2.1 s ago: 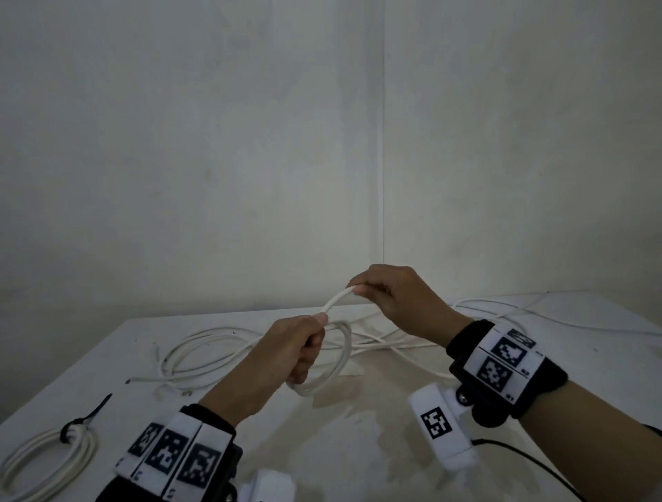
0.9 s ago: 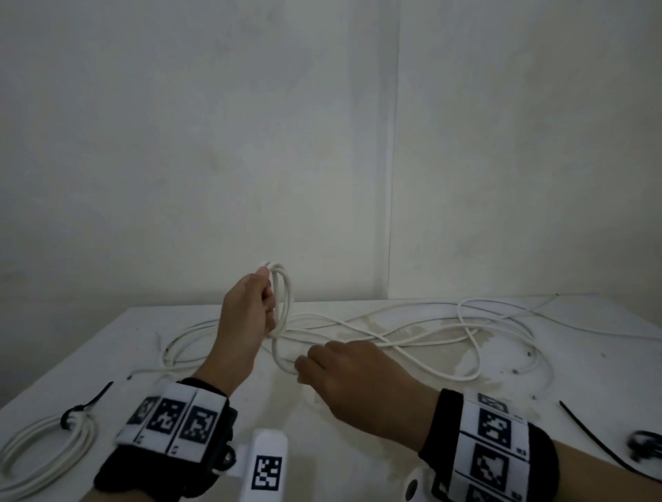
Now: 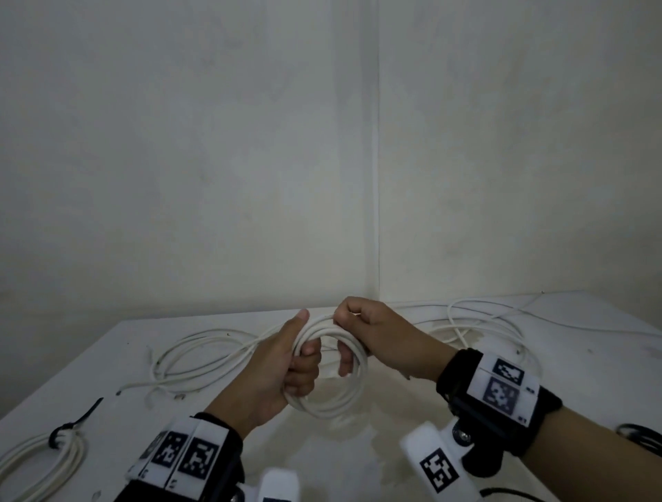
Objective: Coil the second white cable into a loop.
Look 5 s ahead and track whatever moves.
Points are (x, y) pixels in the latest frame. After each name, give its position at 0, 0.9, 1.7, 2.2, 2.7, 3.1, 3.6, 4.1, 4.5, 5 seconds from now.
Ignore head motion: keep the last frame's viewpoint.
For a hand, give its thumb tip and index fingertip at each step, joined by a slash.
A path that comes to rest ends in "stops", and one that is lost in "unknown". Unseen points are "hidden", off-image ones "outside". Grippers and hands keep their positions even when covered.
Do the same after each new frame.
white cable (second): (328, 366) (339, 356) (332, 341) (329, 350) (331, 337) (340, 361) (351, 357) (349, 358) (357, 362) (362, 361)
left hand: (309, 307)/(305, 352) (318, 304)/(315, 343) (305, 294)/(304, 330) (301, 302)/(298, 335) (292, 295)/(308, 329) (317, 308)/(330, 341) (323, 313)/(331, 348) (319, 305)/(320, 343) (329, 308)/(334, 345) (327, 310)/(332, 345)
right hand: (332, 308)/(337, 333) (353, 305)/(356, 327) (341, 322)/(338, 338) (352, 340)/(326, 336) (337, 312)/(331, 313) (335, 326)/(336, 332) (348, 304)/(352, 328) (365, 309)/(352, 337) (354, 328)/(353, 308) (369, 325)/(371, 337)

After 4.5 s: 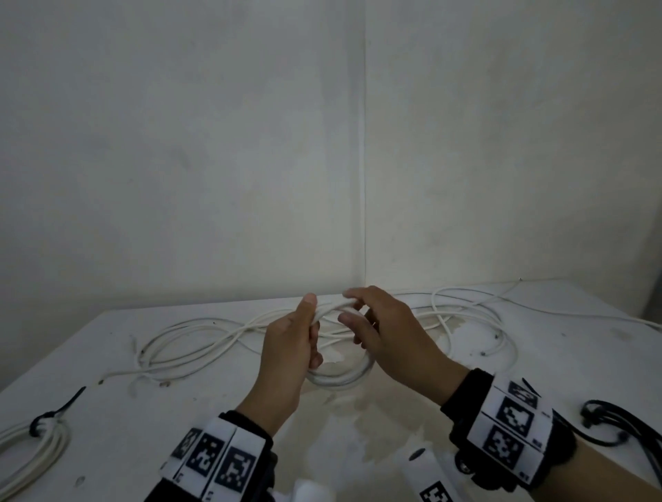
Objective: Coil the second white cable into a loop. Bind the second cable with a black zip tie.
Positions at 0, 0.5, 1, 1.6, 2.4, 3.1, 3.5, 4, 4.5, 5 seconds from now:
white cable (second): (338, 345) (344, 344) (346, 346) (361, 345) (464, 369) (512, 385) (498, 378) (443, 368) (363, 367) (320, 363)
black zip tie: (586, 437) (586, 437) (586, 437) (586, 437) (590, 428) (593, 423) (580, 417) (563, 407) (445, 391) (339, 403)
left hand: (311, 293)/(316, 329) (310, 295)/(314, 329) (316, 298)/(320, 330) (336, 296)/(336, 327) (442, 311)/(449, 346) (489, 328)/(493, 357) (478, 327)/(483, 355) (423, 321)/(428, 349) (345, 321)/(347, 350) (299, 322)/(303, 356)
right hand: (336, 312)/(336, 293) (350, 309)/(352, 320) (351, 312)/(342, 298) (366, 300)/(350, 302) (472, 315)/(449, 324) (583, 421)/(591, 431) (580, 430)/(593, 450) (571, 415)/(571, 430) (440, 367)/(439, 364) (335, 371)/(342, 366)

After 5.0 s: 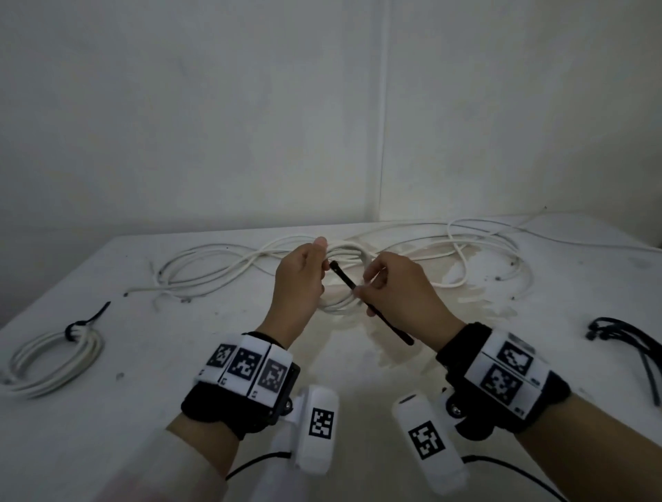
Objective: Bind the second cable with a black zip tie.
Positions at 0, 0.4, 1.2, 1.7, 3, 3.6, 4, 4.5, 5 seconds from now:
white cable (second): (343, 276) (361, 284) (381, 276) (385, 280) (379, 277) (387, 279) (407, 288) (405, 292) (399, 290)
black zip tie: (369, 304) (370, 275) (391, 246) (398, 247) (380, 243) (392, 234) (427, 233) (436, 220) (423, 209)
left hand: (321, 237)/(326, 268) (346, 243)/(352, 274) (359, 228)/(378, 240) (364, 227)/(383, 247) (362, 229)/(378, 237) (377, 228)/(390, 239) (402, 242)/(416, 260) (408, 240)/(415, 259) (395, 232)/(402, 254)
right hand: (357, 285)/(365, 279) (367, 263)/(387, 262) (384, 259)/(381, 257) (386, 245)/(388, 267) (378, 252)/(376, 262) (402, 223)/(403, 233) (405, 205)/(405, 225) (406, 219)/(411, 225) (410, 212)/(409, 215)

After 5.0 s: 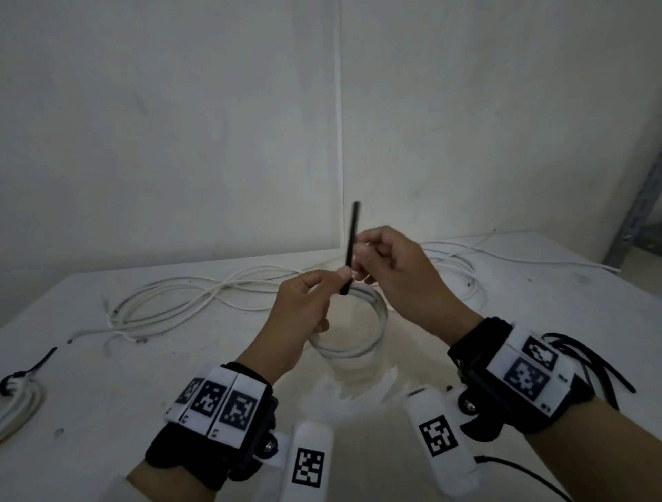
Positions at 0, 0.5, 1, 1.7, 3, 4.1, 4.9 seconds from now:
white cable (second): (349, 321) (340, 291) (341, 281) (330, 304) (317, 306) (244, 316) (39, 393)
black zip tie: (351, 248) (329, 232) (346, 221) (369, 262) (375, 284) (309, 271) (134, 328)
left hand: (343, 264)/(349, 286) (302, 258)/(326, 272) (280, 263)/(322, 276) (296, 257)/(311, 282) (281, 276)/(287, 301) (216, 303)/(232, 312) (12, 383)/(18, 409)
right hand: (355, 245)/(353, 248) (372, 257)/(350, 276) (378, 247)/(356, 270) (360, 274)/(338, 291) (348, 269)/(328, 281) (262, 272)/(256, 296) (128, 350)/(140, 341)

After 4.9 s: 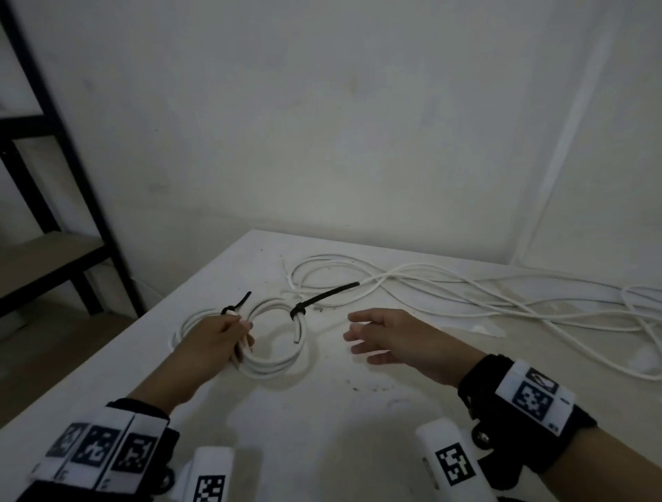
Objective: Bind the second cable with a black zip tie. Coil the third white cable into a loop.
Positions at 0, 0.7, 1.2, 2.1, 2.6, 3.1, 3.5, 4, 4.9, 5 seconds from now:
white cable (second): (270, 337) (261, 338) (239, 351) (213, 350) stops
black zip tie: (322, 297) (281, 275) (253, 309) (251, 303) stops
white cable (third): (476, 285) (476, 285) (476, 285) (458, 271) (461, 223) (523, 197) (540, 235) (566, 207) outside outside
left hand: (246, 320)/(252, 345) (226, 319)/(235, 336) (209, 331)/(198, 351) (307, 284)/(300, 270) (345, 278)/(342, 282) (416, 274)/(411, 286) (395, 246)/(382, 268) (408, 217)/(430, 234) (576, 264)/(587, 302) (608, 276)/(600, 309)
right hand: (346, 325)/(343, 315) (308, 307)/(308, 302) (364, 306)/(371, 299) (440, 299)/(438, 283) (485, 233)/(480, 241) (571, 200)/(561, 211) (627, 250)/(623, 256) (632, 313)/(642, 313) (620, 272)/(606, 282) (619, 264)/(609, 272)

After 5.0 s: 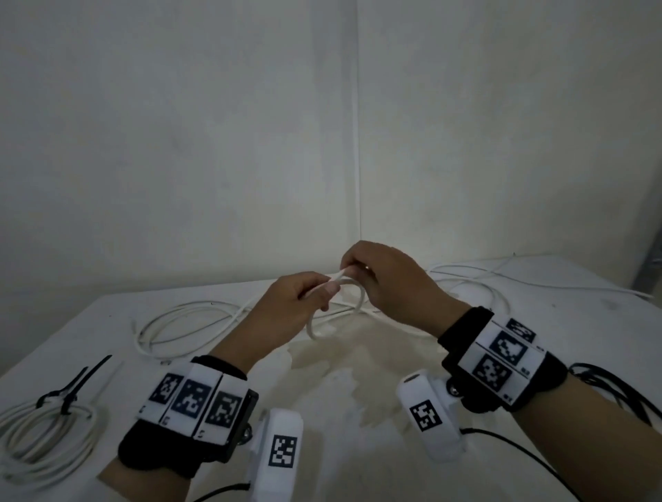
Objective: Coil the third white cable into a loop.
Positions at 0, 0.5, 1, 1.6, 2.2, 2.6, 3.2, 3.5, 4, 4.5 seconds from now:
white cable (third): (337, 302) (336, 303) (330, 293) (320, 304) (322, 299) (330, 299) (326, 295) (329, 296) (331, 299) (342, 291)
left hand: (334, 276)/(337, 301) (323, 264)/(327, 290) (320, 268)/(325, 275) (317, 284)/(320, 292) (319, 277)/(318, 286) (324, 278)/(326, 285) (318, 277)/(324, 276) (316, 277)/(326, 280) (322, 279)/(329, 280) (298, 287)/(314, 286)
right hand: (344, 264)/(344, 271) (345, 259)/(339, 266) (346, 266)/(338, 270) (341, 280)/(333, 282) (342, 271)/(337, 281) (345, 272)/(343, 272) (345, 270)/(342, 276) (347, 271)/(343, 277) (347, 271)/(344, 275) (361, 261)/(359, 269)

